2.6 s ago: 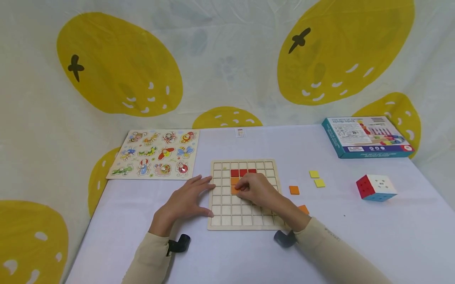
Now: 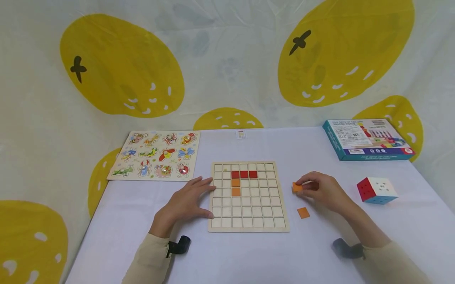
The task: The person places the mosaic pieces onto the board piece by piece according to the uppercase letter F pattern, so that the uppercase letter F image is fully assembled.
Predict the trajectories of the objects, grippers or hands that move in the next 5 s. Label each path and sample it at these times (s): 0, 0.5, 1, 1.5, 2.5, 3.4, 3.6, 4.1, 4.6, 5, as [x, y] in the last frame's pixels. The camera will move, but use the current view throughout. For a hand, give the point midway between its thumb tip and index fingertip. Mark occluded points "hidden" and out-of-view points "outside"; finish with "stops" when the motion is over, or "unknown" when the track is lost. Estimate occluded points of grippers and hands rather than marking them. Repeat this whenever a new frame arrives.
orange square tile: [297, 189] [293, 185] [281, 190] [266, 195] [237, 201] stops
right hand: [302, 190] [298, 186] [286, 191] [271, 196] [240, 204] [239, 205] [239, 205] [250, 205] [290, 206] [304, 216]

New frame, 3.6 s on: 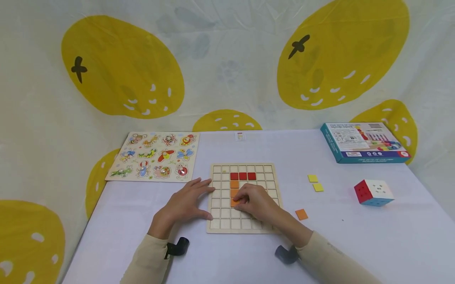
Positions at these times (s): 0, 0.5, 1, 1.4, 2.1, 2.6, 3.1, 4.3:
orange square tile: [301, 215] [301, 215] [301, 215] [301, 215] [301, 214] [296, 207] [288, 199] [239, 212]
right hand: [238, 207] [249, 206] [288, 207] [303, 217] [305, 217] [301, 209] [293, 200] [243, 216]

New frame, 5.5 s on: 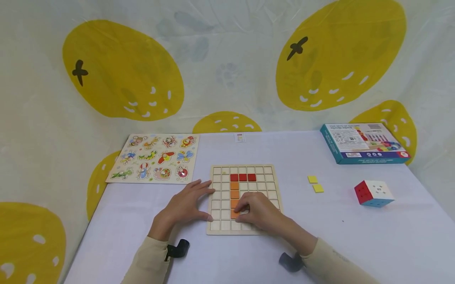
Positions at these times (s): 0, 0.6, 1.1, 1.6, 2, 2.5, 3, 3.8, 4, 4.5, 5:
yellow square tile: [313, 179] [313, 179] [313, 179] [313, 179] [313, 179] [312, 179] [313, 176] [307, 176] [302, 179] [280, 187] [254, 193]
right hand: [239, 219] [239, 219] [262, 195] [304, 176] [314, 181] [315, 181] [318, 179] [312, 177] [307, 181] [285, 189] [259, 195]

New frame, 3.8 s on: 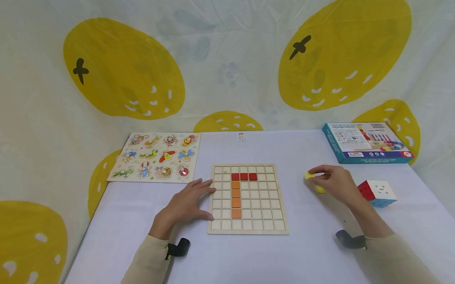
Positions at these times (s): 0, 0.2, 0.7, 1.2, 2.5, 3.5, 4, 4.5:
yellow square tile: [309, 176] [304, 179] [281, 187] [255, 193] [245, 193] stops
right hand: [314, 177] [309, 181] [286, 189] [260, 195] [250, 197] [251, 197] [254, 191] [296, 182]

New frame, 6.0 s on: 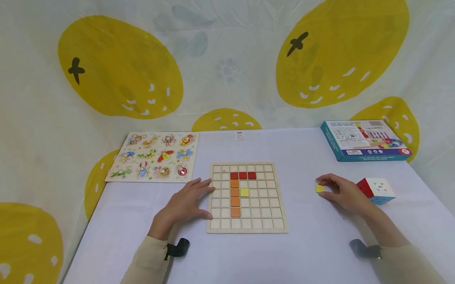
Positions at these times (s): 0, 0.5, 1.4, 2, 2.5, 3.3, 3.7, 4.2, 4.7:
yellow square tile: [320, 189] [318, 185] [306, 178] [287, 184] [269, 187] [254, 192] stops
right hand: [322, 188] [321, 186] [313, 180] [293, 185] [275, 190] [260, 195] stops

